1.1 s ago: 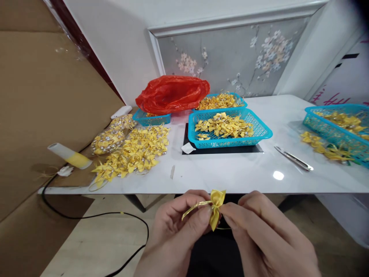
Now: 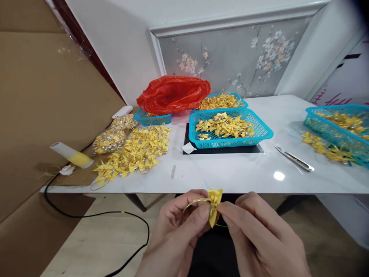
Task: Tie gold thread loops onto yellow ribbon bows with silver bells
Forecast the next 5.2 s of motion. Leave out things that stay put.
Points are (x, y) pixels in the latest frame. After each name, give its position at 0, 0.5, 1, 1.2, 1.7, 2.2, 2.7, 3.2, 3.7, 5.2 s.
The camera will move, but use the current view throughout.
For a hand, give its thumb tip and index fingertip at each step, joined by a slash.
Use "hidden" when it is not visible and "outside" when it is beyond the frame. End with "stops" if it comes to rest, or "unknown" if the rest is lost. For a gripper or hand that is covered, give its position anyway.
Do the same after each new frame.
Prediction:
yellow ribbon bow with silver bell: (214, 204) (216, 206) (216, 203) (215, 201) (217, 201) (217, 202) (217, 201) (218, 202) (221, 201) (223, 202)
gold thread: (197, 201) (198, 203) (200, 203) (200, 202) (201, 204) (199, 201) (200, 201) (202, 202) (203, 207) (221, 220)
left hand: (214, 204)/(211, 205) (217, 205)/(210, 202) (223, 210)/(218, 204) (221, 208)/(216, 204) (218, 207)/(211, 201) (214, 205)/(211, 204) (217, 207)/(212, 205) (218, 210)/(214, 208) (219, 207)/(216, 206) (222, 206)/(220, 208)
right hand: (229, 216)/(217, 208) (231, 220)/(220, 211) (230, 212)/(217, 209) (231, 212)/(216, 207) (229, 211)/(217, 211) (232, 210)/(219, 208) (233, 209)/(218, 206) (231, 207)/(218, 212) (230, 203)/(225, 204) unknown

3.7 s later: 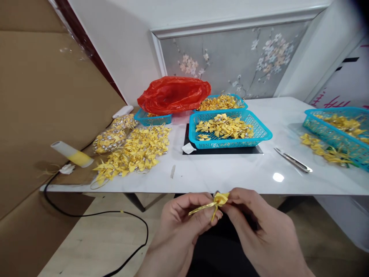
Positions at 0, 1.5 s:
gold thread: (202, 207) (220, 219)

